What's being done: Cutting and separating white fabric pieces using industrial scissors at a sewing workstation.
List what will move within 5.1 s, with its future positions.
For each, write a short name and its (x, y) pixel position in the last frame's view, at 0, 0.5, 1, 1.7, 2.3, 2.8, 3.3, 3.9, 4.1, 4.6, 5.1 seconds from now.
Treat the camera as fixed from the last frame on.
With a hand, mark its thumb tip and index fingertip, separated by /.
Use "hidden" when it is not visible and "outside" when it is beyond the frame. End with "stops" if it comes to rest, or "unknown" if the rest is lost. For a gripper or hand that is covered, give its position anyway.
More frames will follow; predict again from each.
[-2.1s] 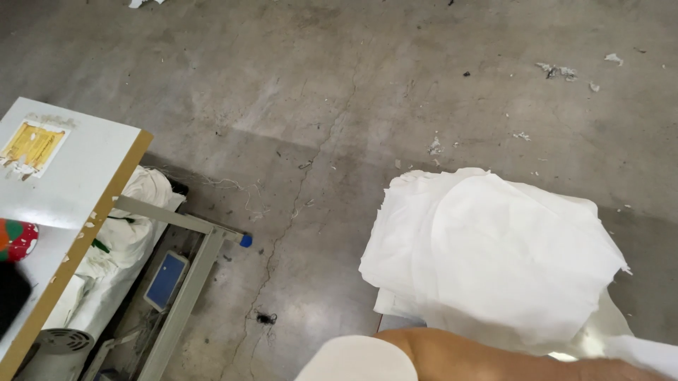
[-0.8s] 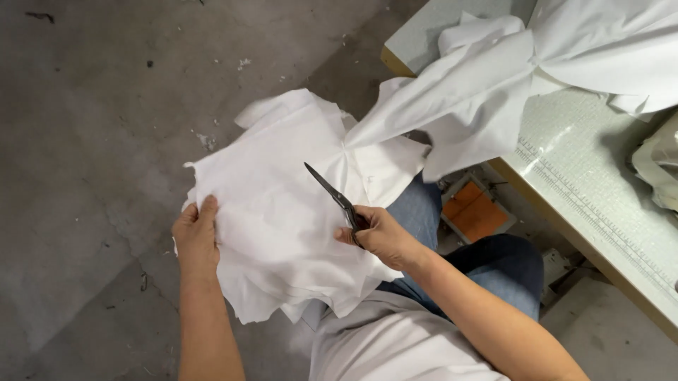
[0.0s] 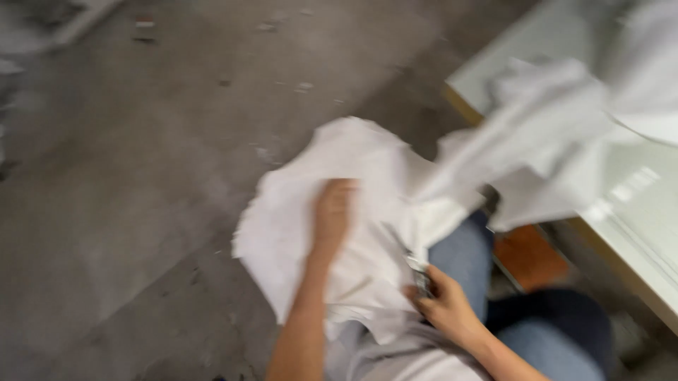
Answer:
black-handled metal scissors: (411, 262) (418, 269) (427, 265) (409, 226) (409, 221) (572, 183) (606, 225) (594, 212) (450, 214) (419, 240) (415, 262)
white fabric piece: (334, 217) (304, 248) (309, 241) (347, 222) (362, 216) (377, 253) (377, 253) (377, 253) hidden hidden hidden
white fabric piece: (519, 143) (519, 143) (519, 143) (519, 143) (519, 143) (514, 142) (513, 203) (433, 186) (336, 186) (335, 220) (324, 224)
left hand: (346, 194)/(353, 185) (415, 209)/(411, 212) (390, 214)/(391, 173) (392, 215)/(367, 161) (390, 212)/(359, 163) (450, 244)/(455, 230) (462, 202)/(493, 194) (333, 143)/(345, 141) (245, 157)/(250, 151) (270, 220)/(262, 212) (402, 193)/(401, 181)
right hand: (405, 288)/(405, 278) (411, 295)/(418, 291) (425, 290)/(414, 262) (394, 260)/(402, 225) (391, 252)/(402, 214) (532, 201)/(585, 186) (550, 234)/(576, 238) (523, 234)/(521, 206) (421, 231)/(428, 219) (397, 266)/(403, 262) (404, 289)/(409, 288)

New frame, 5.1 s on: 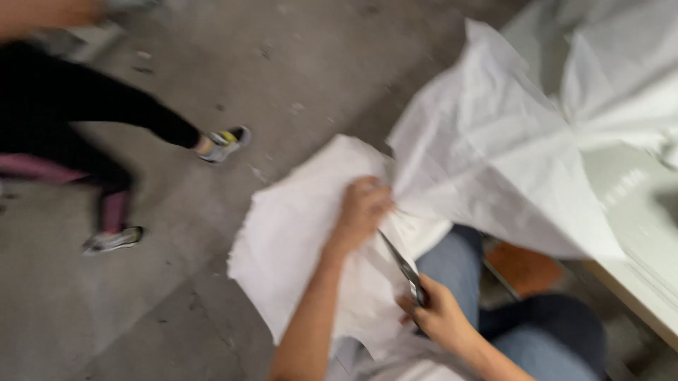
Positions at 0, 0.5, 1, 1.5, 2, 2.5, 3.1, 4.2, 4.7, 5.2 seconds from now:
black-handled metal scissors: (408, 271) (412, 257) (399, 231) (391, 229) (506, 216) (581, 171) (597, 183) (578, 166) (400, 230) (399, 248)
white fabric piece: (493, 159) (493, 159) (493, 159) (493, 159) (530, 140) (500, 147) (492, 174) (472, 173) (338, 231) (335, 234)
left hand: (391, 205)/(390, 193) (387, 207)/(385, 203) (377, 208)/(378, 207) (375, 214)/(372, 211) (392, 193)/(379, 168) (456, 173)/(468, 156) (408, 212)/(413, 195) (383, 185)/(387, 183) (269, 216)/(249, 212) (261, 232)/(255, 227)
right hand: (399, 299)/(404, 297) (398, 284)/(408, 246) (380, 258)/(388, 248) (369, 261)/(387, 232) (471, 227)/(484, 197) (563, 197)/(579, 212) (568, 215)/(580, 206) (557, 198)/(560, 191) (385, 258)/(396, 235) (385, 280)/(391, 261)

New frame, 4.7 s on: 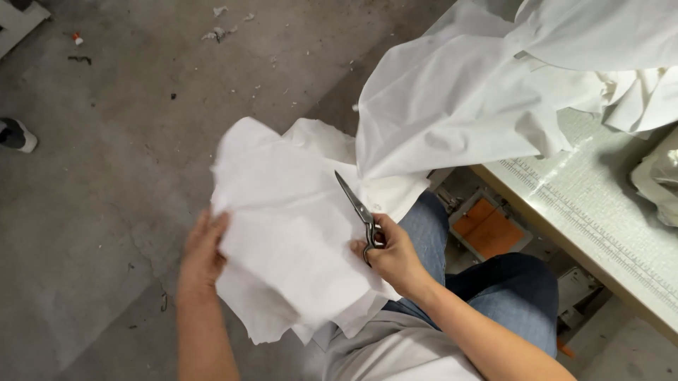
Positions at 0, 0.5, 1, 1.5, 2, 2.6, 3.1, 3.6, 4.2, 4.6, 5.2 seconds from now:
black-handled metal scissors: (362, 214) (363, 232) (344, 168) (373, 245) (386, 254) (377, 225) (368, 215) (374, 220) (358, 211) (486, 146) (568, 140)
white fabric piece: (297, 222) (294, 226) (228, 177) (292, 233) (295, 229) (287, 222) (282, 223) (284, 224) (287, 225) (277, 230) (277, 230)
white fabric piece: (456, 106) (456, 106) (456, 106) (456, 106) (456, 106) (456, 106) (456, 106) (456, 106) (456, 106) (438, 123) (451, 126)
left hand: (225, 212)/(205, 210) (218, 231)/(211, 226) (124, 179)/(115, 156) (236, 261)/(206, 250) (356, 201)/(350, 197) (340, 206)/(339, 197) (338, 199)/(335, 197) (339, 201)/(336, 187) (336, 206)/(328, 176) (380, 232)/(372, 197) (415, 149)/(445, 155)
right hand: (350, 244)/(359, 220) (352, 265)/(357, 246) (325, 211)/(332, 206) (369, 275)/(369, 267) (379, 283)/(376, 254) (368, 244)/(364, 224) (368, 245)/(364, 213) (374, 249)/(362, 218) (360, 244)/(347, 215) (457, 176)/(477, 125) (526, 168)/(525, 171)

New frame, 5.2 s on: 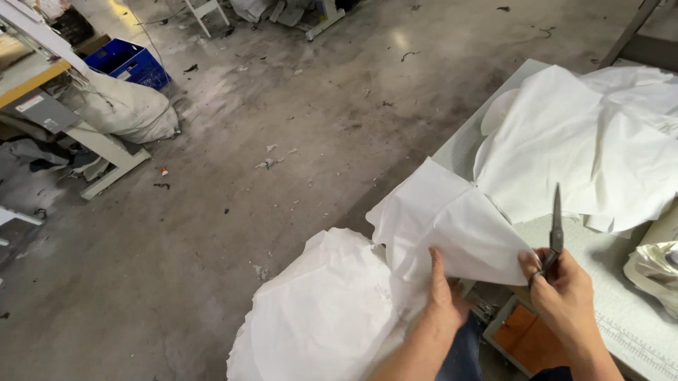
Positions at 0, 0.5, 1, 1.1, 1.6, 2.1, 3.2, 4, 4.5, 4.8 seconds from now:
black-handled metal scissors: (555, 238) (550, 296) (432, 298) (404, 307) (414, 337) (394, 306) (380, 304) (367, 301) (433, 299) (562, 250)
white fabric piece: (445, 228) (457, 255) (345, 274) (334, 289) (332, 319) (326, 315) stops
white fabric piece: (551, 153) (551, 153) (551, 153) (551, 153) (551, 153) (551, 153) (551, 153) (551, 153) (551, 153) (471, 225)
left hand: (429, 247)/(460, 254) (393, 257)/(396, 255) (279, 259)/(286, 252) (278, 290)/(273, 289) (278, 323)/(251, 306) (368, 297)/(349, 275) (353, 330)/(341, 297) (305, 266)/(301, 266) (414, 301)/(412, 284) (418, 257)/(443, 275)
right hand: (526, 262)/(527, 265) (517, 312)/(511, 299) (404, 315)/(410, 307) (386, 333)/(390, 324) (402, 373)/(406, 351) (379, 319)/(381, 301) (356, 320)/(368, 289) (352, 329)/(369, 286) (429, 324)/(432, 293) (529, 268)/(559, 263)

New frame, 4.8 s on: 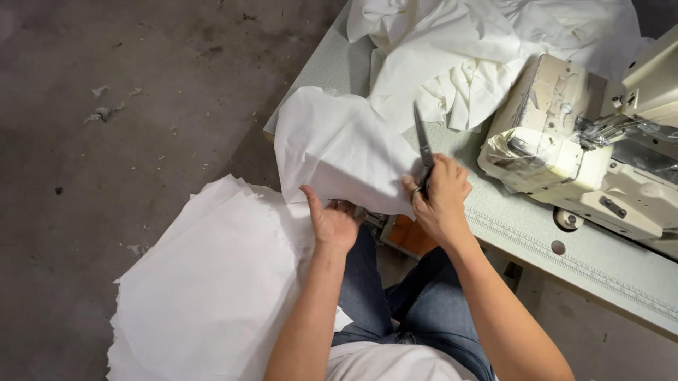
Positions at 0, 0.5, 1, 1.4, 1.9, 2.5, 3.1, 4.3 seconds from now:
black-handled metal scissors: (426, 155) (378, 172) (294, 293) (302, 294) (322, 292) (290, 256) (357, 165) outside
white fabric piece: (344, 148) (264, 167) (208, 283) (201, 288) (214, 288) (209, 292) stops
white fabric piece: (434, 53) (434, 53) (434, 53) (434, 53) (434, 53) (434, 53) (324, 128) (289, 154)
left hand: (300, 193)/(331, 203) (187, 182)/(199, 175) (147, 298)/(139, 296) (202, 328)/(187, 323) (199, 371)/outside (261, 259)/(233, 241) (333, 225)/(300, 191) (238, 131)/(251, 127)
right hand: (401, 179)/(424, 167) (360, 200)/(366, 180) (302, 320)/(291, 298) (304, 334)/(294, 313) (319, 333)/(318, 285) (275, 300)/(282, 252) (366, 194)/(363, 152) outside

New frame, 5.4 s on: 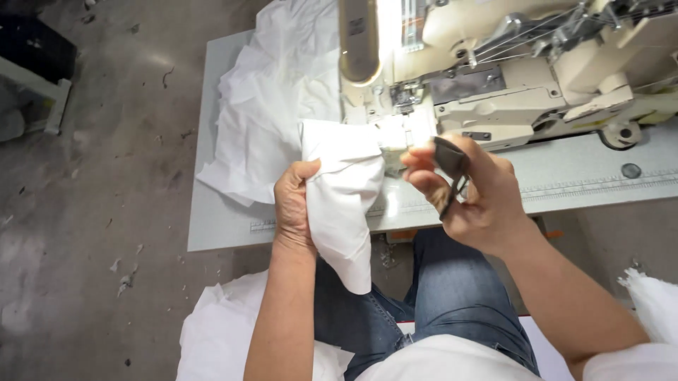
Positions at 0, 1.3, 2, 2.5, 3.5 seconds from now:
black-handled metal scissors: (450, 169) (166, 286) outside outside outside
white fabric piece: (341, 196) (185, 333) (239, 376) outside outside
left hand: (318, 165)/(341, 153) (148, 370)/(152, 353) outside outside outside
right hand: (423, 184)/(422, 155) (211, 292)/(203, 292) (302, 373)/outside outside outside

